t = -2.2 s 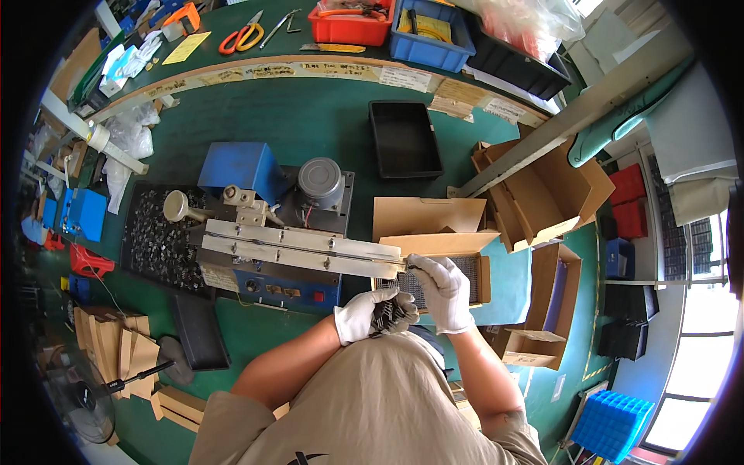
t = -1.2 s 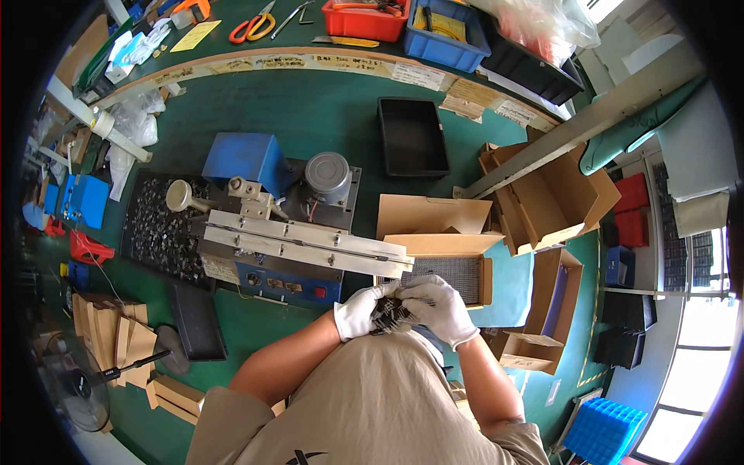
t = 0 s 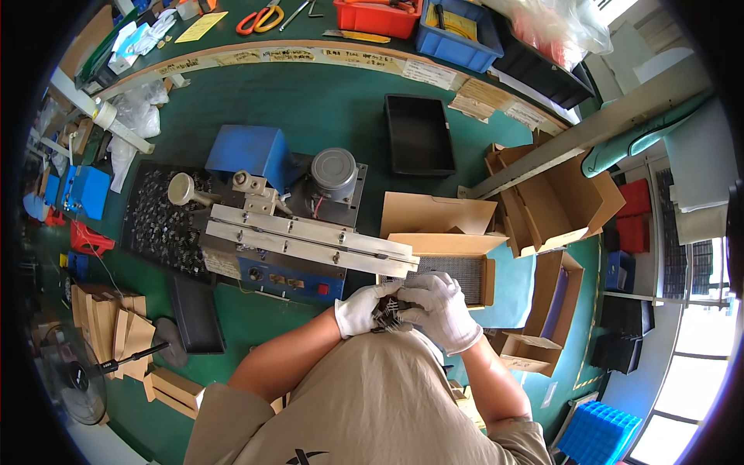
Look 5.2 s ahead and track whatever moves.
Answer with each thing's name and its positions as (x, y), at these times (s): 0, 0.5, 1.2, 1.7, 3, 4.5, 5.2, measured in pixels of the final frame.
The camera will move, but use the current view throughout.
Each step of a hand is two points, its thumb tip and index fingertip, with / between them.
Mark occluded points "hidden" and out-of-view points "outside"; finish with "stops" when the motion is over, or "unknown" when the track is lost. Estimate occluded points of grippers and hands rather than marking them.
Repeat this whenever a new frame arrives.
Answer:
left hand: (394, 279)/(413, 292) (406, 290)/(416, 300) (391, 275)/(412, 299) (393, 277)/(412, 287) (400, 285)/(412, 293) (391, 279)/(411, 295) (391, 276)/(414, 305)
right hand: (405, 313)/(403, 296) (420, 303)/(414, 288) (422, 267)/(421, 247) (399, 304)/(396, 294) (424, 288)/(424, 279) (404, 300)/(403, 289) (429, 270)/(426, 257)

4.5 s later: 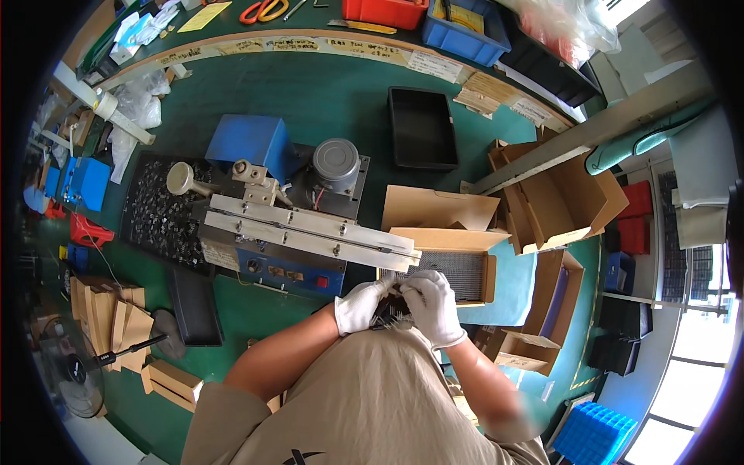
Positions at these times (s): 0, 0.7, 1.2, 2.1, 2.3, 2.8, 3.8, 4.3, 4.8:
left hand: (391, 272)/(411, 289) (392, 269)/(415, 300) (390, 269)/(415, 292) (394, 275)/(409, 297) (394, 274)/(409, 297) (388, 268)/(411, 293) (399, 283)/(416, 296) (399, 290)/(406, 293) (410, 302)/(411, 298)
right hand: (404, 294)/(404, 283) (430, 265)/(427, 251) (411, 295)/(412, 276) (437, 267)/(436, 253) (436, 261)/(432, 248) (424, 265)/(423, 250) (408, 310)/(407, 300) (412, 299)/(411, 291) (426, 287)/(424, 278)

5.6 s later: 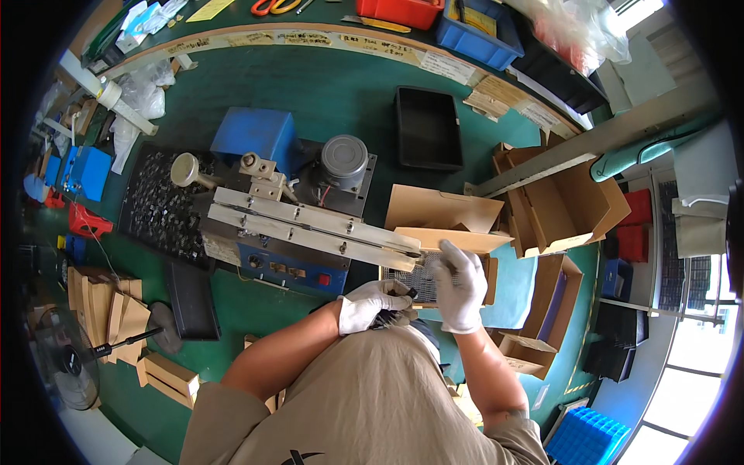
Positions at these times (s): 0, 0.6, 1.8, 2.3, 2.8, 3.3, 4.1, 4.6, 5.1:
left hand: (409, 300)/(408, 296) (403, 277)/(413, 297) (397, 271)/(418, 291) (395, 271)/(416, 294) (389, 268)/(417, 288) (400, 276)/(421, 291) (403, 285)/(417, 294) (400, 276)/(415, 297) (390, 270)/(405, 289)
right hand: (434, 265)/(437, 249) (443, 262)/(442, 253) (404, 299)/(405, 290) (437, 263)/(438, 255) (412, 301)/(409, 288) (401, 319)/(403, 305) (411, 296)/(412, 285) (439, 274)/(442, 259) (428, 269)/(435, 249)

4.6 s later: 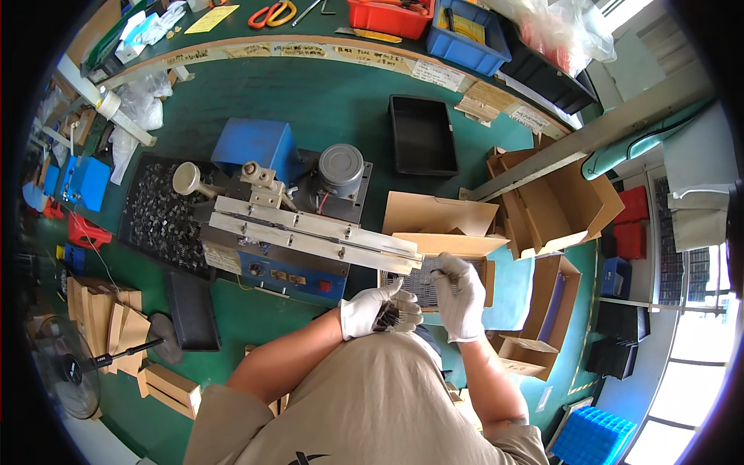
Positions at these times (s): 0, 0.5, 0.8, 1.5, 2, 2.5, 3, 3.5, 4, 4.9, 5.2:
bunch of small black electronic components: (387, 316) (384, 311) (385, 304) (393, 299) (389, 295) (394, 301) (388, 310) (365, 321) (362, 322) (386, 307) (385, 303)
left hand: (398, 280)/(413, 300) (388, 276)/(404, 294) (394, 277)/(408, 285) (403, 276)/(414, 280) (394, 270)/(405, 275) (399, 278)/(409, 286) (399, 282)/(410, 292) (380, 293)/(385, 315) (376, 294)/(381, 315) (386, 278)/(400, 292) (381, 272)/(400, 281)
right hand: (436, 276)/(438, 262) (425, 271)/(431, 252) (388, 322)/(383, 303) (426, 273)/(427, 265) (419, 265)/(423, 251) (412, 286)/(411, 284) (399, 297)/(408, 280) (434, 278)/(428, 257) (433, 274)/(438, 247) (428, 272)/(417, 253) (423, 264)/(422, 246)

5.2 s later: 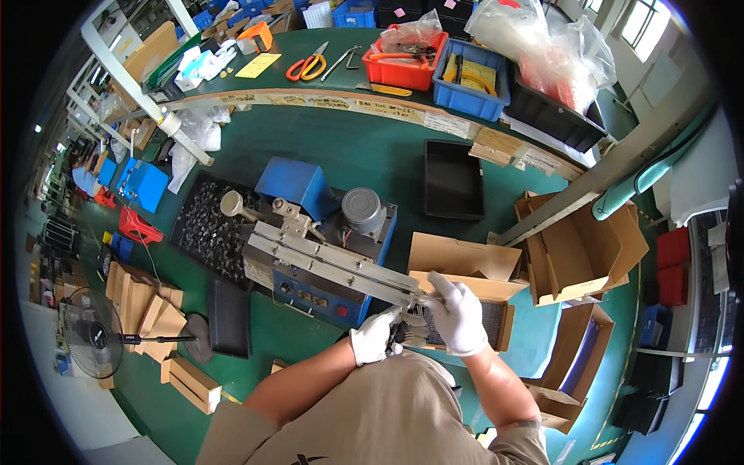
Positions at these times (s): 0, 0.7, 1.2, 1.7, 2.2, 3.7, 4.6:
left hand: (396, 305)/(414, 315) (416, 312)/(423, 322) (411, 307)/(425, 326) (406, 304)/(410, 321) (407, 301)/(417, 315) (413, 305)/(431, 327) (413, 309)/(428, 325)
right hand: (428, 300)/(427, 283) (425, 327)/(424, 313) (436, 305)/(436, 295) (432, 301)/(432, 292) (432, 299)/(429, 287) (435, 298)/(437, 293) (415, 339)/(418, 332)

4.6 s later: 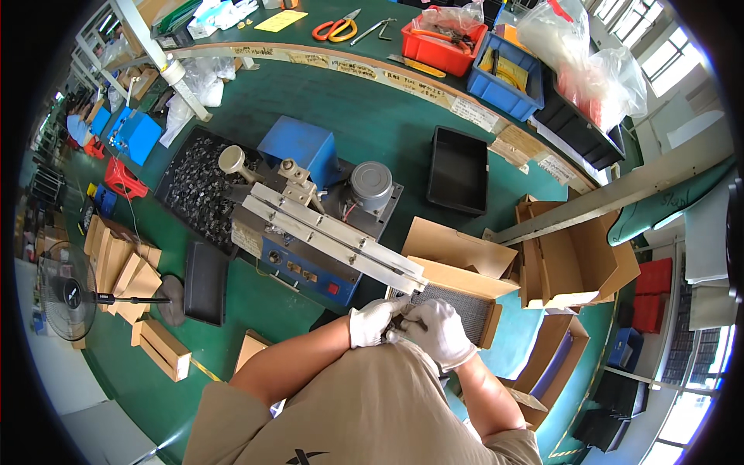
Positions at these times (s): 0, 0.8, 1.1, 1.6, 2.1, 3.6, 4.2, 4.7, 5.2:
right hand: (407, 327)/(411, 319) (431, 308)/(425, 301) (434, 304)/(432, 291) (427, 287)/(424, 270) (404, 332)/(404, 316) (426, 291)/(423, 277) (403, 329)/(404, 321) (433, 302)/(434, 304) (446, 296)/(443, 260)

